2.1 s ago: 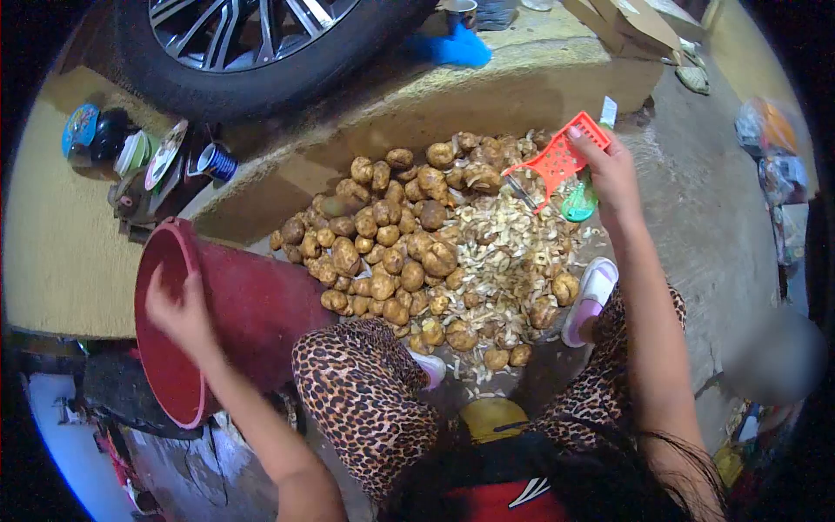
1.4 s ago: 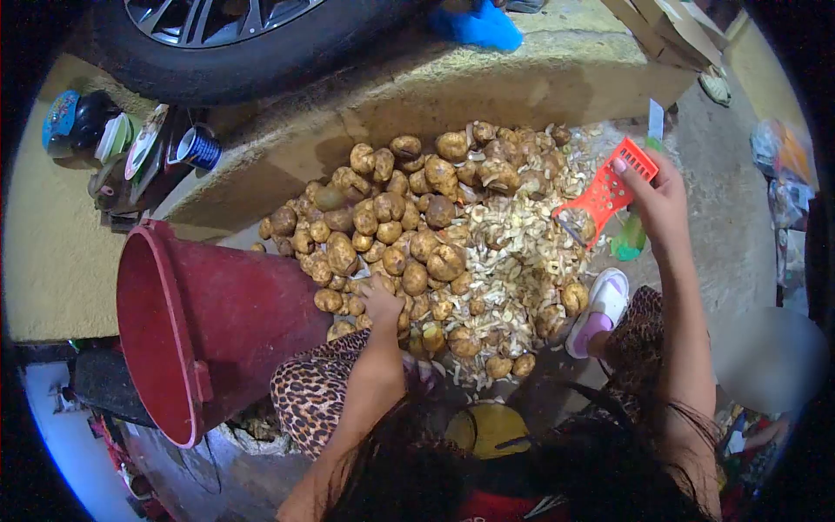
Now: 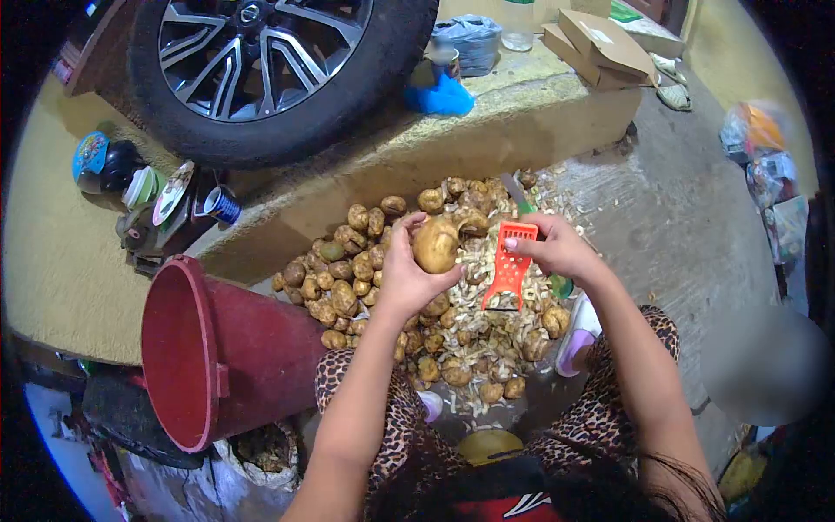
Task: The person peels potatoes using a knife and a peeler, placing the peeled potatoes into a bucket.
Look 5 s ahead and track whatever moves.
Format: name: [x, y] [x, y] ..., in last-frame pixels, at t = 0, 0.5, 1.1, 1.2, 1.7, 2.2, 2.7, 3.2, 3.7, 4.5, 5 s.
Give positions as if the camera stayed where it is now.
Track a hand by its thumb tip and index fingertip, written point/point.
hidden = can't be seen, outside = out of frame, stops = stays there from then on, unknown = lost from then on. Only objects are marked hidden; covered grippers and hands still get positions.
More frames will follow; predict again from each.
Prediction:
orange plastic peeler: [510, 266] [491, 267] [462, 310] [461, 311] [463, 301] [464, 293] [491, 313] [462, 307] [460, 303] [462, 302] [465, 291]
green-handled knife: [530, 214] [506, 233] [469, 275] [469, 276] [468, 271] [468, 265] [485, 266] [469, 278] [467, 275] [466, 273] [471, 265]
large round potato: [434, 244] [426, 242] [433, 251] [434, 252] [437, 263] [438, 258] [443, 262] [439, 253] [441, 255] stops
left hand: [460, 263]/[425, 217] [449, 264]/[445, 239] [447, 277]/[447, 258] [450, 279]/[449, 260] [449, 288]/[449, 264] [451, 274]/[443, 251] [453, 289]/[452, 255] [455, 284]/[451, 250] [456, 278]/[450, 254] [454, 281]/[450, 259] [449, 280]/[449, 266]
right hand: [509, 244]/[513, 244] [501, 271]/[506, 262] [480, 311]/[480, 303] [481, 313]/[477, 304] [486, 305]/[476, 295] [483, 298]/[477, 288] [485, 304]/[489, 294] [485, 311]/[485, 302] [477, 306]/[473, 298] [482, 304]/[475, 296] [484, 295]/[478, 290]

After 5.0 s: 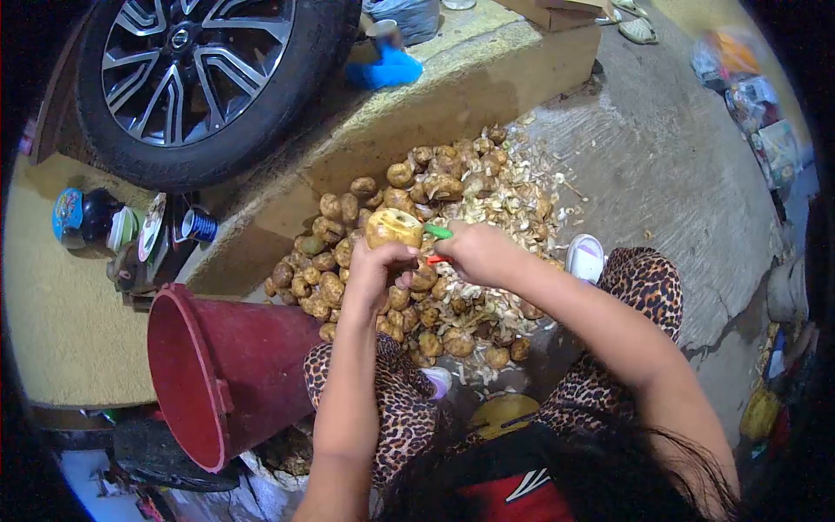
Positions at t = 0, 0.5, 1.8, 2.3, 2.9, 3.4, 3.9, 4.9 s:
orange plastic peeler: [436, 260] [450, 253] [474, 283] [441, 281] [438, 272] [436, 262] [464, 251] [440, 283]
green-handled knife: [437, 231] [455, 218] [455, 219] [437, 248] [433, 241] [435, 231] [461, 211] [439, 251]
large round potato: [394, 231] [389, 230] [409, 243] [398, 231] [394, 229] [396, 224] [387, 229] [395, 241]
left hand: [410, 251]/[409, 236] [405, 243]/[403, 241] [409, 267]/[424, 243] [405, 255]/[414, 233] [410, 249]/[406, 230] [417, 242]/[410, 222] [403, 243]/[401, 233] [386, 264]/[408, 245]
right hand: [456, 260]/[450, 256] [460, 256]/[459, 246] [458, 268]/[467, 259] [464, 279]/[464, 272] [456, 272]/[455, 266] [456, 261]/[454, 257] [470, 248]/[471, 241] [466, 284]/[462, 275]

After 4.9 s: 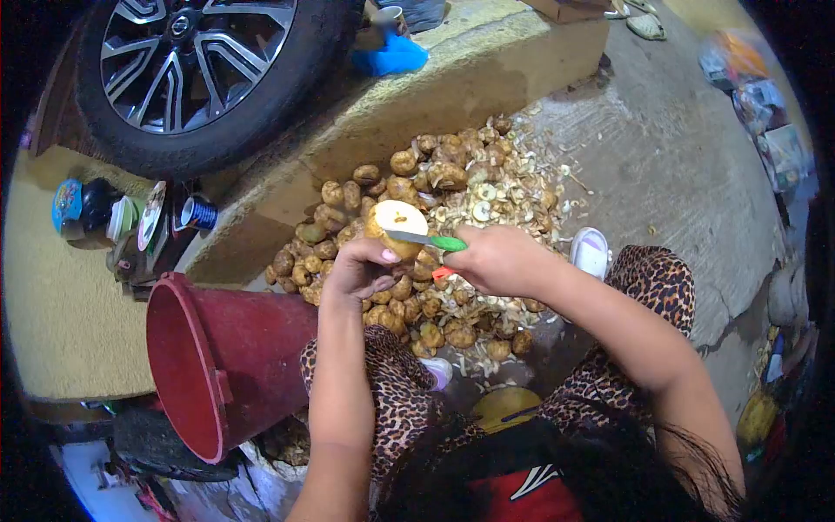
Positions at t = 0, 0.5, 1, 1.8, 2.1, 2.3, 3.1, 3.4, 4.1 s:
orange plastic peeler: [442, 274] [438, 265] [442, 258] [462, 256] [473, 260] [458, 265] [453, 268] [465, 278] [456, 251]
green-handled knife: [442, 241] [440, 235] [443, 231] [460, 224] [472, 225] [458, 230] [453, 238] [455, 233] [461, 230]
large round potato: [397, 230] [394, 224] [401, 225] [409, 226] [388, 224] [395, 228] [404, 239] [407, 236] [416, 240]
left hand: [387, 254]/[411, 234] [406, 244]/[407, 233] [416, 245]/[414, 234] [407, 246]/[423, 238] [372, 233]/[405, 221] [377, 240]/[408, 228] [388, 257]/[418, 244] [390, 245]/[421, 238] [397, 257]/[434, 239]
right hand: [470, 276]/[466, 266] [466, 267]/[462, 262] [465, 257]/[463, 253] [482, 250]/[482, 250] [489, 259]/[487, 254] [477, 265]/[477, 256] [474, 270]/[472, 260] [470, 279]/[475, 268] [478, 248]/[482, 245]

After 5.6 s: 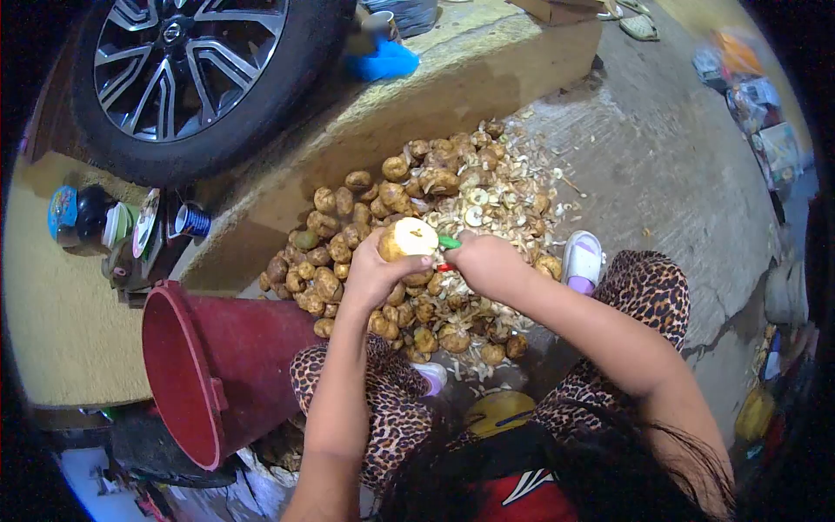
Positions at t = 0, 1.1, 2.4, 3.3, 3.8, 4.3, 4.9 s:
orange plastic peeler: [445, 268] [449, 276] [456, 273] [485, 251] [455, 164] [473, 140] [483, 140]
green-handled knife: [447, 241] [451, 245] [454, 242] [484, 191] [488, 180] [512, 139] [513, 99]
large round potato: [408, 244] [394, 242] [401, 244] [396, 248] [402, 228] [408, 238] [416, 235]
left hand: [424, 255]/[412, 232] [374, 238]/[412, 237] [381, 234]/[418, 244] [414, 273]/[401, 229] [427, 242]/[399, 213] [436, 248]/[409, 220] [433, 255]/[406, 213]
right hand: [466, 262]/[463, 262] [468, 279]/[468, 270] [477, 275]/[471, 266] [480, 230]/[489, 224] [466, 140]/[460, 139] [478, 120]/[484, 116] [482, 133]/[493, 126]

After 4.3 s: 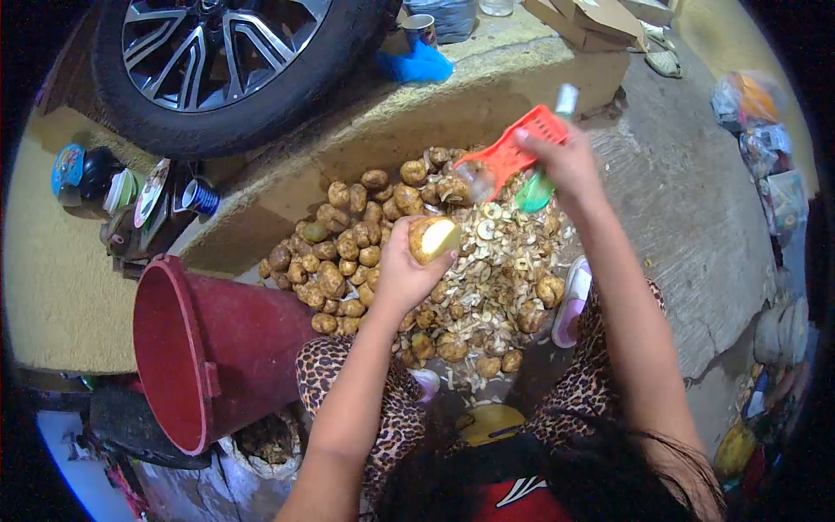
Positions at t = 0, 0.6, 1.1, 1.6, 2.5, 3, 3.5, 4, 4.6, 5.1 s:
orange plastic peeler: [510, 153] [519, 154] [478, 184] [471, 205] [475, 195] [482, 189] [492, 182] [512, 157] [494, 173] [479, 189]
green-handled knife: [547, 157] [553, 119] [517, 179] [505, 200] [510, 217] [518, 204] [530, 182] [549, 168] [530, 181] [517, 193]
large round potato: [433, 240] [442, 238] [439, 239] [436, 242] [412, 234] [436, 238] [425, 239] [428, 252] [430, 257] [421, 247]
left hand: [460, 254]/[435, 222] [458, 259]/[434, 215] [460, 255]/[434, 226] [459, 252]/[426, 228] [435, 242]/[402, 210] [459, 248]/[442, 212] [406, 211]/[428, 214] [414, 218]/[432, 221] [422, 220]/[446, 240] [390, 207]/[430, 219]
right hand: [518, 134]/[522, 131] [520, 147]/[530, 142] [483, 162]/[490, 159] [481, 175]/[482, 172] [489, 176]/[486, 177] [495, 165]/[492, 167] [498, 158]/[505, 157] [520, 135]/[523, 136] [501, 153]/[502, 152] [492, 163]/[493, 164]

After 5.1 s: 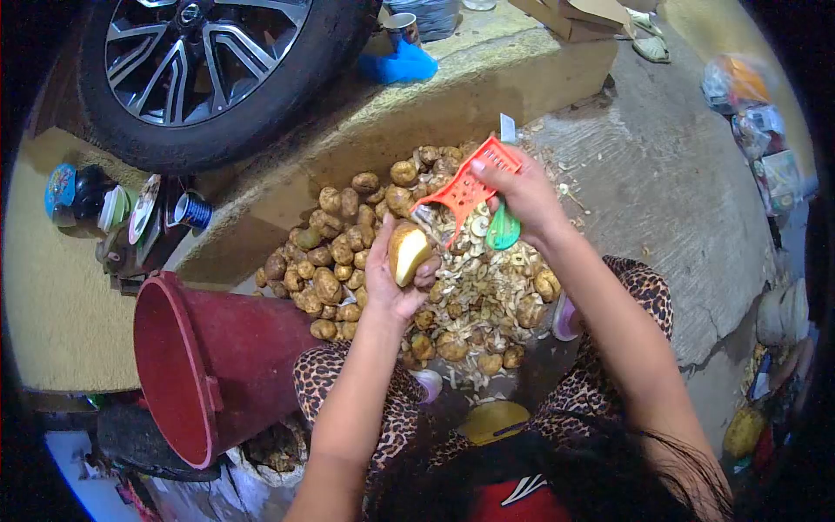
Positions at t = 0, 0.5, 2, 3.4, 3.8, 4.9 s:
orange plastic peeler: [466, 191] [466, 184] [477, 181] [476, 183] [475, 179] [491, 186]
green-handled knife: [505, 193] [507, 166] [518, 183] [517, 187] [516, 183] [528, 185]
large round potato: [410, 253] [420, 251] [433, 257] [439, 248] [428, 247] [431, 241]
left hand: [376, 214]/[417, 224] [373, 224]/[424, 226] [440, 278]/[441, 234] [465, 265]/[451, 231] [452, 267]/[438, 228] [409, 222]/[429, 221]
right hand: [477, 164]/[479, 164] [470, 166]/[479, 163] [481, 161]/[485, 162] [485, 159]/[485, 160] [486, 158]/[488, 161] [494, 165]/[501, 167]

